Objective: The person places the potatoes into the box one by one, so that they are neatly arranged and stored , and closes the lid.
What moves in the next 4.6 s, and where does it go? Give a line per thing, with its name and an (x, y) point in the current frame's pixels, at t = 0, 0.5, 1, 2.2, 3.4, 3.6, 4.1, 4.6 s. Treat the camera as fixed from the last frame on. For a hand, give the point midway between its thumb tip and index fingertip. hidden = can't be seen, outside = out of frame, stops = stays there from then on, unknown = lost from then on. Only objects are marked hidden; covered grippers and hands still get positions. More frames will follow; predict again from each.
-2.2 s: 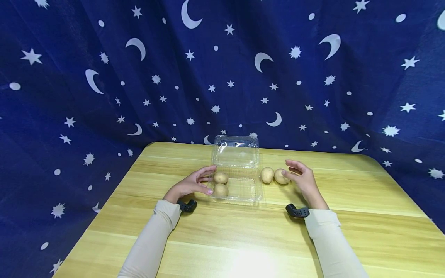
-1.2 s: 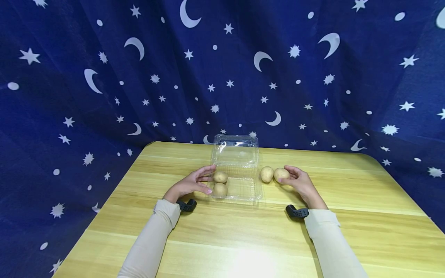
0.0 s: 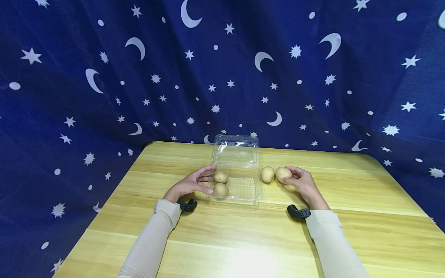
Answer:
pale oval potato: (284, 175) (282, 172) (280, 170) (270, 172) (259, 177) (256, 178) (253, 179) (249, 181)
right hand: (290, 175) (288, 172) (285, 171) (277, 172) (265, 178) (263, 179) (259, 181) (255, 183)

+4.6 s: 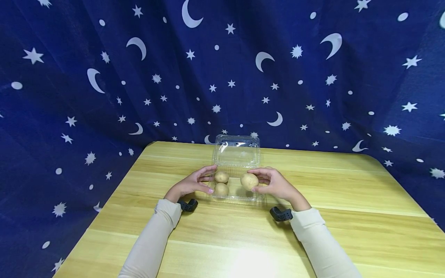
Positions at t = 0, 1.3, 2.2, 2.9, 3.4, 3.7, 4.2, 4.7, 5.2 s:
pale oval potato: (250, 181) (241, 186) (239, 190) stops
right hand: (256, 183) (248, 187) (246, 190) (244, 191) (244, 190) (244, 189) (249, 181) (257, 175) (269, 168)

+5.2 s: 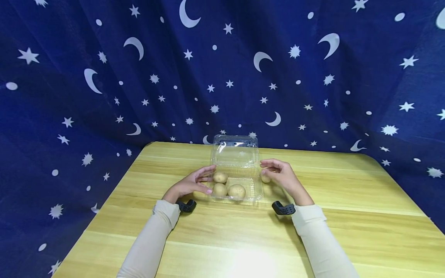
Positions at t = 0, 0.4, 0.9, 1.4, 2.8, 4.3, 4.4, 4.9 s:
pale oval potato: (266, 176) (266, 176) (266, 176) (266, 174) (266, 168) (249, 174) (249, 174) (245, 173)
right hand: (267, 168) (274, 167) (275, 170) (272, 173) (273, 168) (256, 174) (255, 174) (251, 174)

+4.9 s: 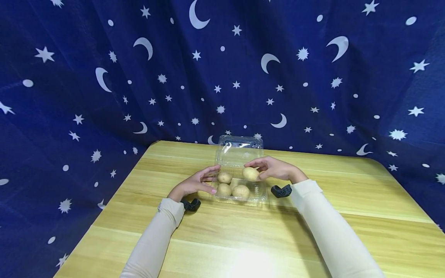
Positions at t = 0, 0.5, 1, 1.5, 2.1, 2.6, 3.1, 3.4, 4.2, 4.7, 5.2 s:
pale oval potato: (251, 174) (246, 176) (243, 178) stops
right hand: (256, 175) (251, 177) (250, 178) (249, 178) (249, 179) (254, 176) (257, 173) (260, 169) (270, 168) stops

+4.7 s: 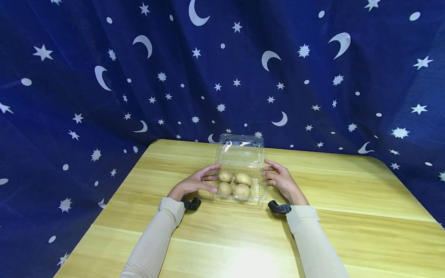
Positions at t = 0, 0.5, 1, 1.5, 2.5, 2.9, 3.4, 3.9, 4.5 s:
clear plastic box with hinged lid: (241, 168) (241, 167) (242, 166) (241, 169) (241, 178) (240, 180) (240, 181) (240, 182) hidden
left hand: (224, 178) (224, 177) (223, 178) (220, 174) (221, 169) (217, 165) (222, 172) (221, 173) unknown
right hand: (270, 168) (270, 168) (270, 168) (270, 169) (275, 168) (273, 168) (270, 177) (268, 180) unknown

